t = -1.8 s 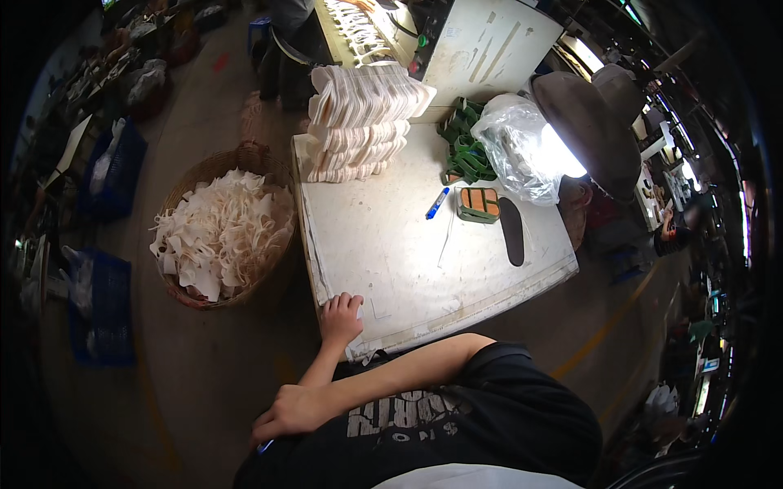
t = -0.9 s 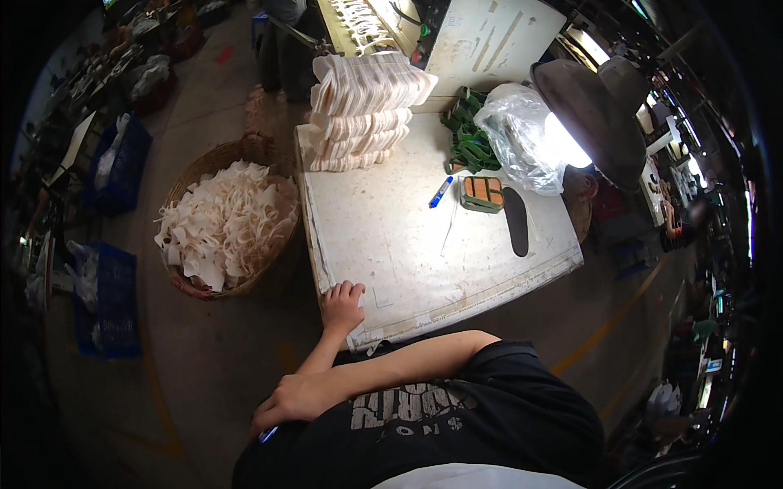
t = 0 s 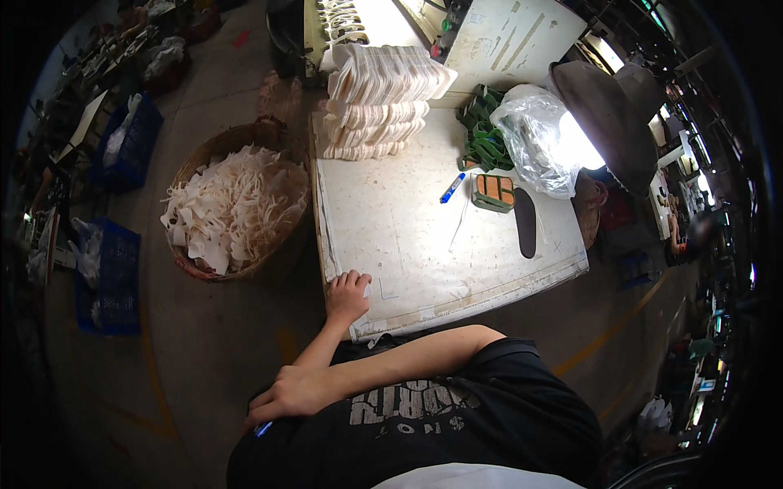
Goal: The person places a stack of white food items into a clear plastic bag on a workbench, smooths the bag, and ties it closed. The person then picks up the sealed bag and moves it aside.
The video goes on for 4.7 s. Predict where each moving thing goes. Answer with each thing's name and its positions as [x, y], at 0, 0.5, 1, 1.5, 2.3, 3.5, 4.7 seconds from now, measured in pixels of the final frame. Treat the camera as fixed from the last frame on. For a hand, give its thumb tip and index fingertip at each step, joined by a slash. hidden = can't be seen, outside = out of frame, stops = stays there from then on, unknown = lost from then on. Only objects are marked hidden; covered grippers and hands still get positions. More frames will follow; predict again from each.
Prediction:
blue ballpoint pen: [263, 429] [260, 426] [270, 428] [291, 434] [293, 441] [184, 352] [242, 147]
left hand: [362, 294]/[368, 283] [362, 296]/[367, 283] [361, 295]/[365, 283] [358, 297]/[363, 283] [355, 300]/[359, 287] [223, 323]/[226, 320] [336, 137]/[328, 128]
right hand: [288, 437]/[252, 424] [286, 431]/[245, 418] [296, 439]/[253, 425] [314, 438]/[277, 435] [315, 450]/[281, 442] [189, 368]/[186, 351] [230, 172]/[226, 136]

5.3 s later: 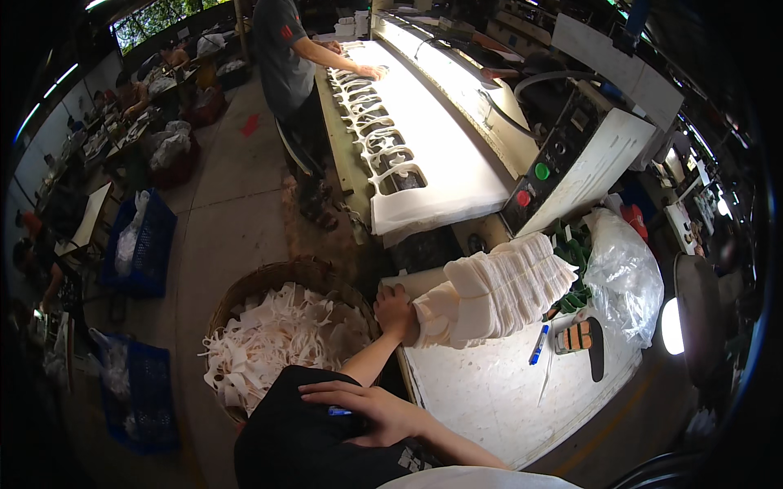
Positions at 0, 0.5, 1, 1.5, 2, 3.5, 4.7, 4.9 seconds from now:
blue ballpoint pen: [339, 412] [345, 416] [356, 418] [353, 421] [361, 415] [353, 421] hidden hidden
left hand: [411, 302]/[401, 290] [406, 299]/[396, 290] [407, 298]/[396, 288] [403, 298]/[396, 289] [408, 299]/[398, 290] [406, 297]/[396, 288] [370, 360]/[371, 356] [386, 364]/[387, 360]
right hand: [344, 443]/[307, 394] [339, 449]/[312, 402] [347, 442]/[320, 407] [352, 442]/[320, 406] [356, 437]/[324, 402] [345, 451]/[320, 402] outside outside

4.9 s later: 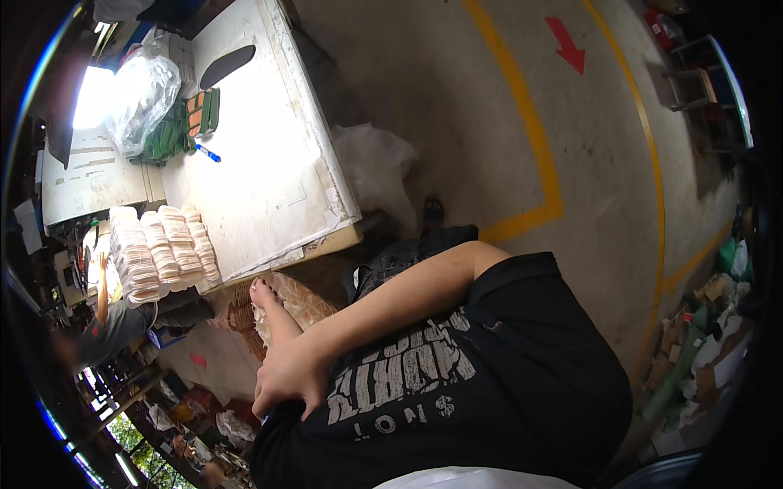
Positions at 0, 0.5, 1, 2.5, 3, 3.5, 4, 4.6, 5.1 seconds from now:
clear plastic bag: hidden hidden hidden [178, 70] [150, 185] [218, 214] [229, 213] [218, 238] [232, 247]
left hand: [262, 283]/[261, 280] [255, 289]/[252, 288] [258, 244]/[252, 243] [282, 241]/[269, 239] [279, 240]/[265, 239] [272, 230]/[253, 221] [213, 244]/[216, 221] [186, 275]/[189, 261] [221, 254]/[203, 229]
right hand: [315, 420]/[271, 417] [321, 420]/[284, 417] [279, 397]/[252, 394] [166, 100]/[165, 90] [169, 203]/[170, 204] [206, 160]/[194, 163] [241, 159]/[233, 153] [250, 155]/[250, 144] [234, 237]/[227, 231]

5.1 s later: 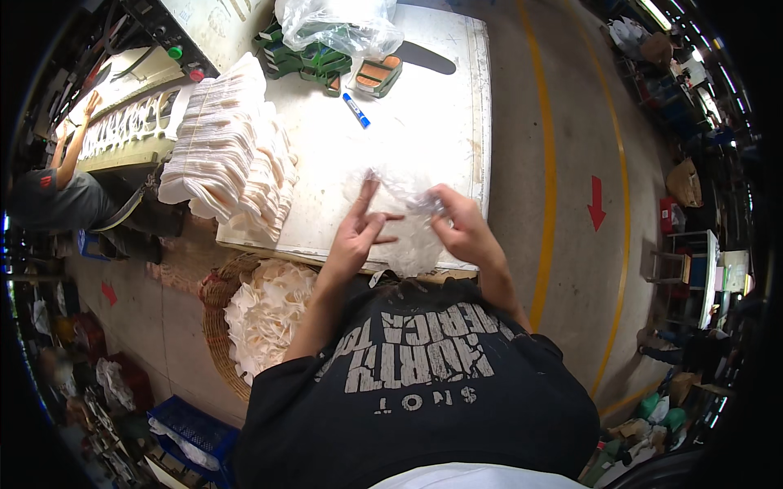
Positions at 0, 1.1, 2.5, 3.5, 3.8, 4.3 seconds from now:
clear plastic bag: [410, 220] [445, 247] [411, 244] [408, 246] [414, 240] [422, 237]
left hand: [381, 218]/[367, 175] [296, 211]/[303, 199] [371, 307]/[366, 308] [400, 246]/[354, 226] [405, 252]/[354, 225] [410, 260]/[363, 235]
right hand: [432, 215]/[427, 203] [495, 244]/[484, 236] [496, 200]/[489, 189] [438, 233]/[423, 194] [425, 182]/[417, 168] [374, 74]/[373, 63]

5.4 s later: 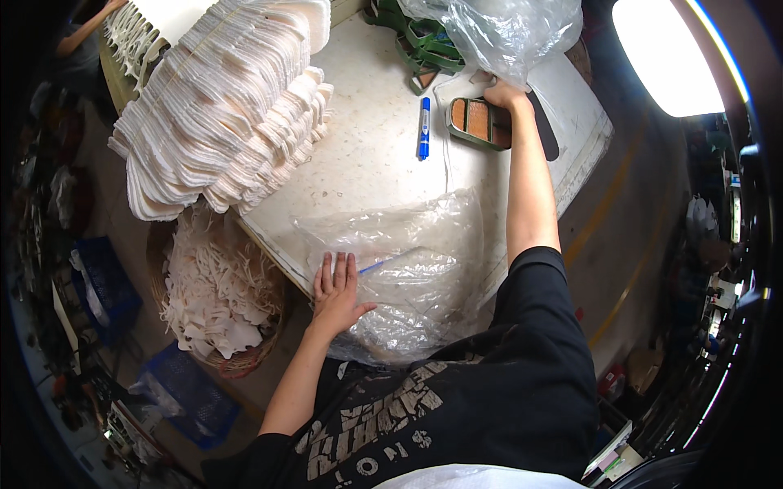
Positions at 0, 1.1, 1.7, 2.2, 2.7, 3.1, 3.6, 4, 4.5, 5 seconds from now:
small white cloth scrap with red stain: [485, 79] [526, 263] [516, 395] [495, 381] [424, 370] [413, 354] [441, 290] [410, 283] hidden hidden
left hand: [373, 307]/[348, 256] [364, 293]/[340, 242] [390, 316]/[402, 295] [385, 343]/[400, 309] [409, 362]/[413, 345] [407, 356]/[402, 338] [393, 296]/[385, 244] [392, 309]/[388, 253] [392, 312]/[386, 255] unknown
right hand: [484, 86]/[491, 71] [525, 250]/[521, 250] [522, 387]/[534, 395] [504, 381]/[517, 390] [443, 371]/[439, 366] [414, 358]/[421, 346] [439, 286]/[442, 284] [405, 285]/[410, 278] [411, 268]/[407, 256] [403, 279]/[403, 271]

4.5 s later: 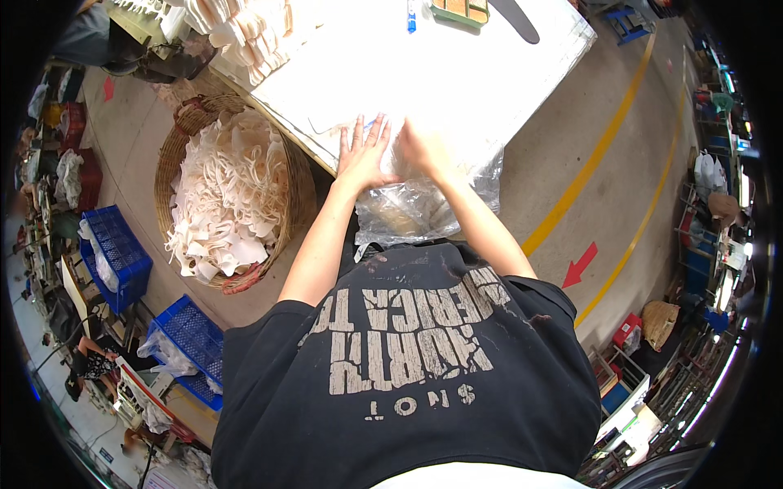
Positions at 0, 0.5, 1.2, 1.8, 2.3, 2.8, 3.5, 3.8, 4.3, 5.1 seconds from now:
small white cloth scrap with red stain: hidden hidden hidden [434, 153] [416, 155] [420, 146] [417, 146] [417, 150] [395, 153] hidden
right hand: [411, 135]/[407, 126] [405, 144]/[404, 137] [409, 133]/[411, 127] [429, 150]/[435, 147] [412, 152]/[417, 149] [416, 145]/[419, 143] [412, 144]/[418, 146] [414, 146]/[418, 146] [393, 149]/[394, 144] [406, 138]/[412, 143]

